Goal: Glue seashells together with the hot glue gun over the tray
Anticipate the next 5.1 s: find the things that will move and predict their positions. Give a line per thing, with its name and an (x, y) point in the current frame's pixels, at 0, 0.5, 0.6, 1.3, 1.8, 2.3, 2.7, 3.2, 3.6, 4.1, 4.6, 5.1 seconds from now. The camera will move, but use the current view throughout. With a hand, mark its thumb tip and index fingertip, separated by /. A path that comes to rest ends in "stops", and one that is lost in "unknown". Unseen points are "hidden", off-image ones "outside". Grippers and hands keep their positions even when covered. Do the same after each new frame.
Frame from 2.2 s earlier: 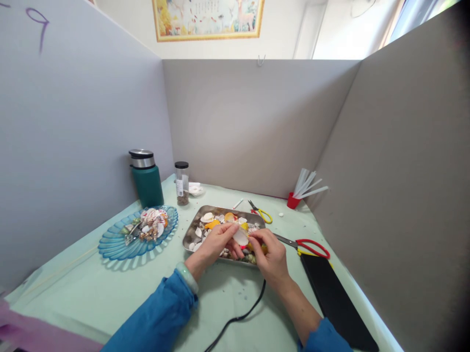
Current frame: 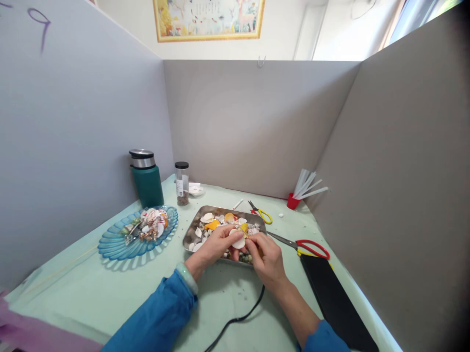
left hand: (245, 232)/(243, 243) (245, 233)/(243, 244) (246, 233)/(245, 242) (240, 226)/(240, 231) (240, 226)/(240, 233) (243, 231)/(240, 238) (244, 237)/(251, 232) (240, 226)/(245, 229) (244, 235)/(242, 234) (243, 233)/(241, 235) (244, 233)/(241, 236) (244, 233)/(242, 232)
right hand: (249, 241)/(246, 247) (249, 241)/(247, 248) (251, 240)/(248, 246) (250, 241)/(248, 247) (249, 240)/(249, 247) (253, 237)/(252, 245) (251, 240)/(247, 230) (250, 238)/(248, 240) stops

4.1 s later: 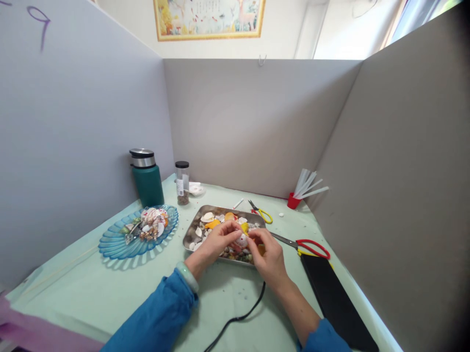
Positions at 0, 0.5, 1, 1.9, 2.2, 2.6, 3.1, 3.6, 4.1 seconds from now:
left hand: (244, 233)/(241, 234) (244, 233)/(241, 235) (244, 233)/(243, 232) (243, 230)/(242, 226) (245, 232)/(245, 222) (245, 234)/(245, 222) (246, 235)/(243, 225) (246, 235)/(243, 226) (246, 234)/(247, 219)

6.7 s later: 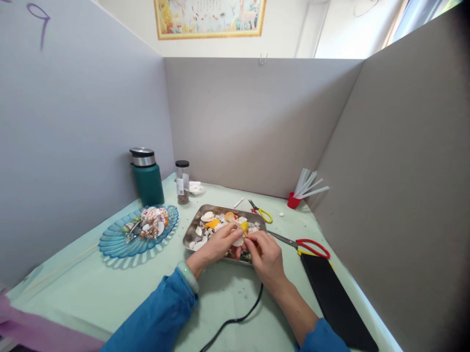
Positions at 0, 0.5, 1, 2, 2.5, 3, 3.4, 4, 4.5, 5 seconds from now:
white seashell craft piece: (238, 240) (238, 239) (237, 239) (240, 240) (240, 239) (240, 238) (238, 238) (232, 231) (237, 235) (239, 236)
left hand: (245, 231)/(243, 239) (244, 230)/(243, 240) (244, 228)/(242, 238) (244, 230)/(244, 229) (245, 233)/(241, 228) (243, 232)/(241, 229) (241, 231)/(240, 229) (236, 227)/(232, 221) (239, 228)/(237, 225) (241, 229)/(238, 226)
right hand: (248, 240)/(246, 243) (248, 240)/(246, 242) (248, 241)/(245, 235) (248, 238)/(245, 236) (246, 234)/(245, 232) (246, 233)/(244, 232) (244, 233)/(241, 231) (236, 225)/(235, 223) (240, 228)/(239, 227) (243, 229)/(242, 231)

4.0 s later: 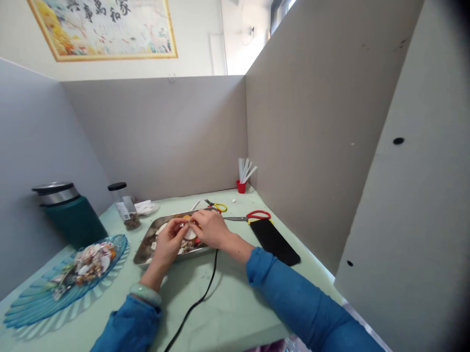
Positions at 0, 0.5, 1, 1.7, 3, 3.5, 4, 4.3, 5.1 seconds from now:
yellow hot glue gun: (199, 232) (199, 232) (199, 232) (199, 232) (202, 234) (199, 243) stops
left hand: (190, 226)/(188, 223) (193, 226)/(192, 224) (196, 225)/(193, 225) (195, 222)/(196, 226) (190, 222)/(192, 225) (194, 222)/(196, 225) stops
right hand: (191, 224)/(191, 223) (195, 225)/(195, 225) (198, 225)/(199, 228) (198, 226)/(197, 225) (197, 258)/(208, 257) (199, 226)/(199, 224) stops

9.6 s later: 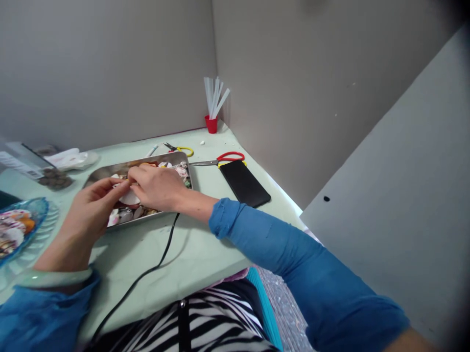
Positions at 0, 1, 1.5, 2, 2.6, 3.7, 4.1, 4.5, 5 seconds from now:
white seashell craft piece: (129, 195) (129, 193) (130, 180) (132, 180) (133, 184) (135, 186) stops
left hand: (135, 183)/(135, 186) (130, 182)/(133, 188) (128, 169)/(141, 172) (132, 170)/(142, 174) (135, 174)/(143, 180) (136, 176)/(145, 182) unknown
right hand: (134, 184)/(134, 182) (127, 185)/(128, 185) (125, 175)/(133, 173) (132, 170)/(134, 174) (138, 174)/(137, 177) stops

